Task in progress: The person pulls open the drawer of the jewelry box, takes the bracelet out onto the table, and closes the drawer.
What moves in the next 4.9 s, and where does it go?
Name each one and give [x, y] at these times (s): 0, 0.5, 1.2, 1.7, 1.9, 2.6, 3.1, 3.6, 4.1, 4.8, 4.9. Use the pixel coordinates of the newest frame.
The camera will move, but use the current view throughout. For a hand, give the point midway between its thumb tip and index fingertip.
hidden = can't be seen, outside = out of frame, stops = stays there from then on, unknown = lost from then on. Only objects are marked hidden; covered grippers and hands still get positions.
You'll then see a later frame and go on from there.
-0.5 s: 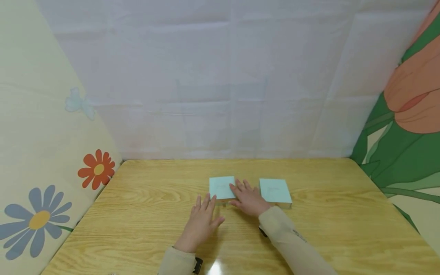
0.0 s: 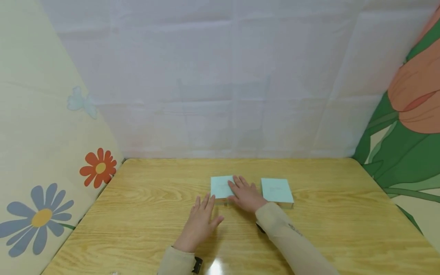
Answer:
left hand: [220, 209] [221, 209] [220, 207] [226, 211] [226, 209] [230, 204] [232, 205] stops

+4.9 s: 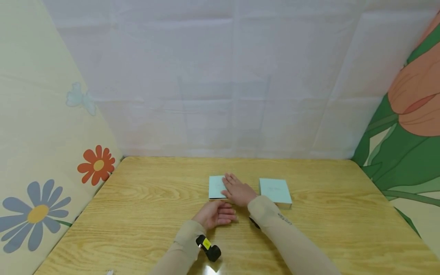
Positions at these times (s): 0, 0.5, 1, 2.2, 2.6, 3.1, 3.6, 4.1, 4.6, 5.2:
left hand: [231, 207] [229, 208] [230, 209] [229, 212] [230, 212] [229, 213] stops

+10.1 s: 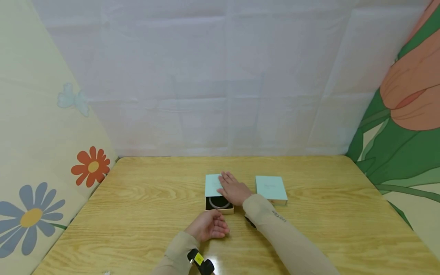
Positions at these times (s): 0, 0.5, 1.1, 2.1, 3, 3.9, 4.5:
left hand: [224, 219] [224, 220] [224, 221] [226, 223] [222, 210] [226, 215] [223, 214]

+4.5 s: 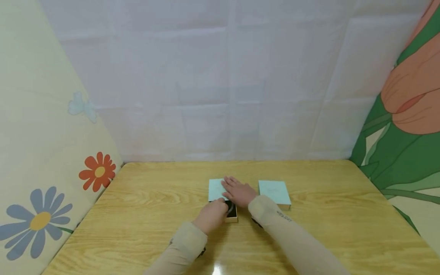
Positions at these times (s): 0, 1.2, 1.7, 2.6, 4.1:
pale pink bangle bracelet: [223, 206] [219, 206] [216, 206] [212, 205] [203, 202]
left hand: [226, 218] [223, 210] [219, 206] [209, 202] [196, 201]

